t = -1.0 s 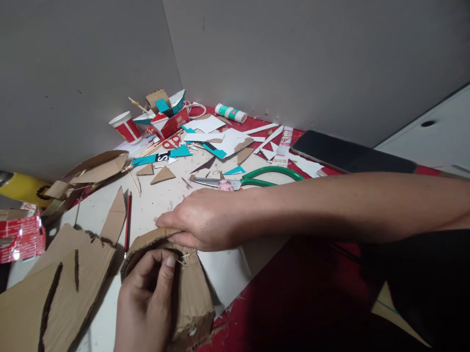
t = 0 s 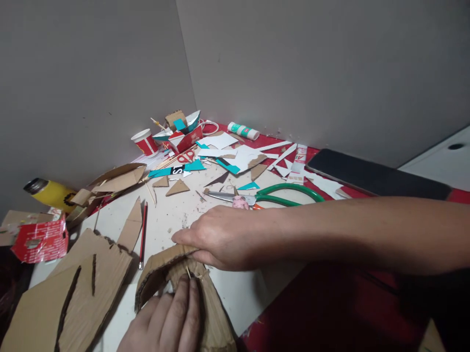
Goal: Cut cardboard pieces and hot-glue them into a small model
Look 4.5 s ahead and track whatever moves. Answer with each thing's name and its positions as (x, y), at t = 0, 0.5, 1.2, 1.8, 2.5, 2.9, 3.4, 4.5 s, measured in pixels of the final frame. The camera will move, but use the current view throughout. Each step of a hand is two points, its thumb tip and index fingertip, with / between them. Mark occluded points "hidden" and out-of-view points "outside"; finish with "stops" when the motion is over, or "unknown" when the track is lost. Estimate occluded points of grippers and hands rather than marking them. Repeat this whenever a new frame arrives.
brown cardboard boat model: (192, 284) (194, 285) (197, 291) stops
left hand: (177, 315)/(195, 290) (181, 317)/(196, 290) (185, 319)/(199, 290) (186, 307)/(196, 284) (184, 320)/(195, 295) (181, 325)/(196, 293) (181, 325)/(203, 290) (184, 322)/(196, 296)

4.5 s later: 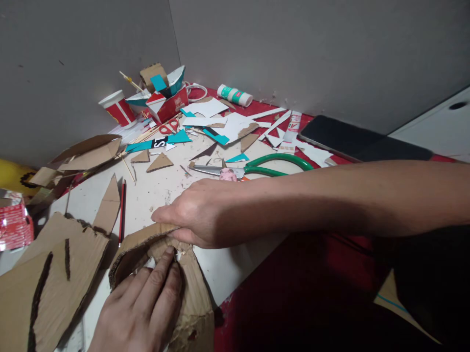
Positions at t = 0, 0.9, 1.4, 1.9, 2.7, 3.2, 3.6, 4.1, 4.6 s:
brown cardboard boat model: (181, 269) (182, 269) (180, 270) (180, 270) (176, 269) (158, 264) (149, 208) (161, 223) (158, 229)
left hand: (162, 302)/(177, 273) (159, 306)/(181, 269) (158, 293)/(173, 264) (160, 283)/(169, 259) (158, 278)/(158, 252) unknown
right hand: (175, 235)/(165, 229) (175, 234)/(163, 228) (175, 234)/(166, 230) (175, 234)/(165, 228) (174, 233)/(167, 228) (170, 214)/(161, 213) (156, 210)/(156, 221) (156, 247)/(152, 235) unknown

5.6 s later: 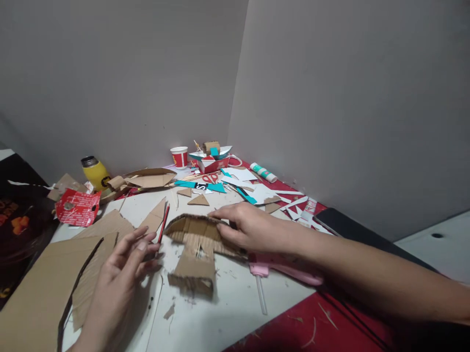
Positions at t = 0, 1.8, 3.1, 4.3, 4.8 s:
brown cardboard boat model: (198, 250) (145, 238) hidden hidden hidden
left hand: (151, 239)/(150, 230) (140, 243)/(134, 240) unknown
right hand: (223, 227)/(214, 231) (261, 186)/(266, 192) (192, 181)/(192, 176) (180, 155)/(180, 149) (177, 160)/(178, 155)

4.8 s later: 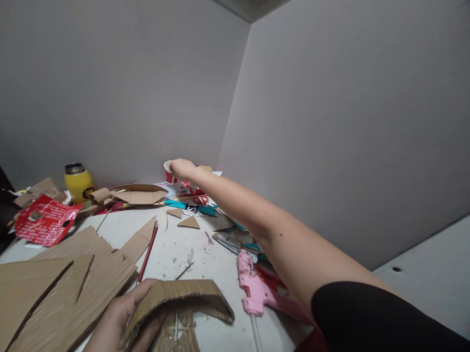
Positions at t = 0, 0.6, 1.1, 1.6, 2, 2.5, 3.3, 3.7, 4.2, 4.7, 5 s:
brown cardboard boat model: hidden (180, 317) (180, 315) (182, 313) (184, 310) (184, 311) (186, 312) (174, 303) (165, 333) stops
red paper cup: (171, 172) (172, 173) (138, 202) (121, 219) (112, 220) (112, 220) (112, 220) (112, 220) (112, 220) (131, 209) (144, 195)
right hand: (171, 177)/(171, 173) (178, 175)/(179, 178) (151, 207)/(151, 209) (132, 213)/(136, 209) (132, 216)/(133, 209) (130, 214)/(130, 207) (141, 195)/(149, 199) (151, 252)/(159, 253) (136, 205)/(143, 210) (137, 201)/(140, 199) unknown

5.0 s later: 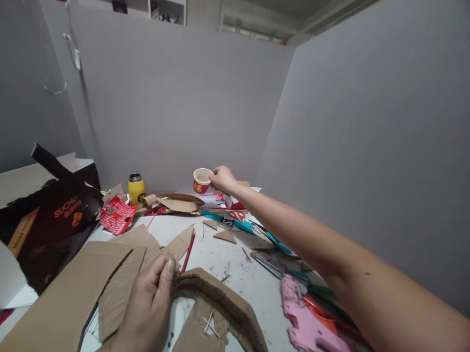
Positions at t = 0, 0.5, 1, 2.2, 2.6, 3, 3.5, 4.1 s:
red paper cup: (186, 201) (197, 188) stops
wooden toothpick: (178, 252) hidden hidden (208, 291) (219, 289) hidden hidden hidden
left hand: (176, 264)/(178, 283) (183, 272)/(187, 277) (178, 269)/(184, 263) (136, 222)/(145, 226) (224, 315)/(217, 319) outside outside (197, 312)/(193, 321)

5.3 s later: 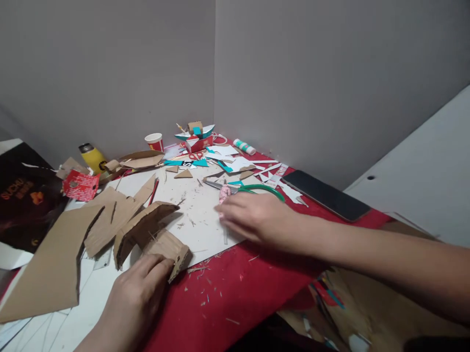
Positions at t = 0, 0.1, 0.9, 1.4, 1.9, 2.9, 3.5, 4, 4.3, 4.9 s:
brown cardboard boat model: (151, 238) (151, 238) (156, 237) (169, 236) (171, 238) (169, 239) (170, 238) (169, 240) (169, 241) (168, 235)
pink hot glue gun: (225, 196) (225, 196) (244, 202) (217, 248) (224, 252) (231, 249) (233, 254) (234, 216) (222, 219) (228, 220)
left hand: (163, 274)/(176, 268) (162, 275)/(176, 268) (165, 278)/(179, 264) (168, 276)/(180, 276) (174, 278)/(181, 280) (173, 273)/(178, 283) (174, 271)/(175, 284) (168, 276)/(180, 278) (168, 276)/(181, 274) (169, 258)/(172, 264)
right hand: (225, 224)/(221, 219) (236, 216)/(231, 204) (233, 211)/(211, 187) (217, 267)/(224, 258) (221, 267)/(230, 265) (225, 265)/(238, 264) (227, 268)/(239, 268) (230, 221)/(240, 217) (229, 242)/(223, 231) (200, 268)/(203, 269)

